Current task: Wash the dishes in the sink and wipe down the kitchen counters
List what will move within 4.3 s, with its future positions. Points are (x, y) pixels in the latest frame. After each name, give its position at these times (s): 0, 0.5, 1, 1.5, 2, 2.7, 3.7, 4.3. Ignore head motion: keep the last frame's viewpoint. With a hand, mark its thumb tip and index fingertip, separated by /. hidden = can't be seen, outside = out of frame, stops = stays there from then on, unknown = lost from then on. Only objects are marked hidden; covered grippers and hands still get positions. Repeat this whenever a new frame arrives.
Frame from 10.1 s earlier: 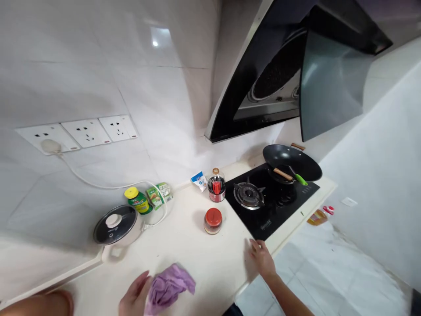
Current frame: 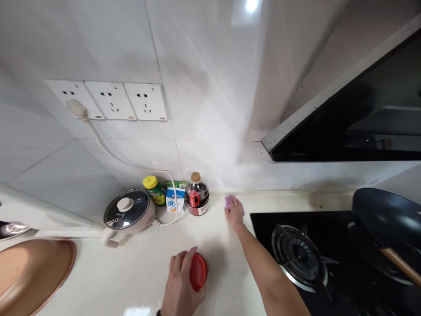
jar with red lid: (197, 271) (177, 260) (179, 261) (179, 261) (179, 262) (179, 260) (175, 238) (174, 236)
purple cloth: (233, 205) (214, 187) (216, 183) (213, 187) (216, 191) (234, 206) (215, 219) (232, 236)
left hand: (192, 280)/(196, 248) (176, 266)/(173, 242) (178, 264)/(176, 242) (176, 265)/(176, 242) (178, 264)/(176, 243) (181, 260)/(176, 241) (179, 241)/(174, 224) (179, 241)/(173, 223)
right hand: (228, 209)/(226, 202) (219, 191)/(214, 188) (220, 183)/(221, 183) (219, 184)/(219, 186) (226, 183)/(227, 187) (244, 202)/(243, 198) (215, 227)/(211, 222) (232, 244)/(228, 234)

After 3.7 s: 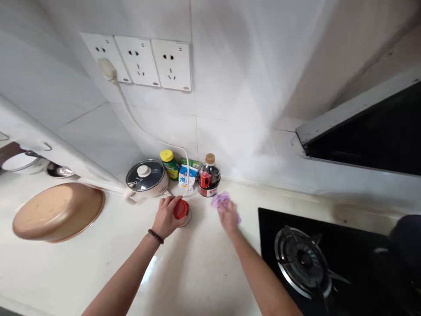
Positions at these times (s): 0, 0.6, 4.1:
purple cloth: (222, 204) (234, 219) outside
right hand: (220, 212)/(217, 206) (234, 231)/(231, 221) outside

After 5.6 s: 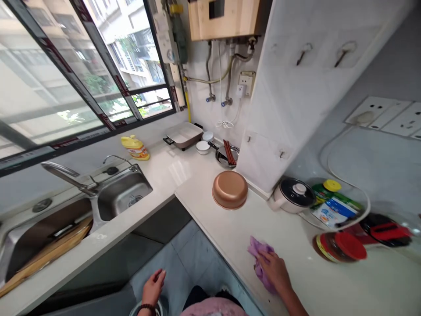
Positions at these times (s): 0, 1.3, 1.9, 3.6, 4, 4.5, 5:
purple cloth: (262, 259) hidden hidden (261, 249) (261, 249) (261, 249) (257, 244)
copper-colored round pan: (230, 189) (224, 189) (211, 165) (215, 166) (216, 167) stops
left hand: (166, 268)/(163, 272) (211, 180)/(211, 176) (200, 160)/(201, 159) (205, 159)/(208, 158) unknown
right hand: (258, 255)/(259, 252) (240, 193)/(244, 193) (225, 167)/(231, 167) (227, 203)/(225, 208) (228, 204)/(226, 209) (230, 205)/(230, 209) (249, 248)/(253, 252)

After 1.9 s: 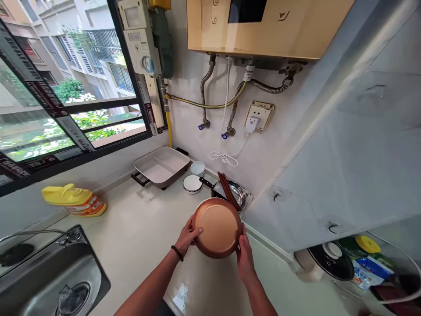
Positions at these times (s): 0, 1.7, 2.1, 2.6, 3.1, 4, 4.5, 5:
purple cloth: hidden outside outside outside outside (238, 274) (238, 272) hidden
copper-colored round pan: (216, 227) (214, 216) (216, 217) (217, 217) (218, 218) (225, 226) (226, 227) (226, 231)
left hand: (202, 228)/(197, 215) (200, 207)/(204, 205) unknown
right hand: (243, 236)/(244, 225) (248, 292)/(243, 298) (251, 295)/(246, 300) (253, 296)/(249, 297) outside (236, 273)/(240, 278) (238, 271)/(243, 278) unknown

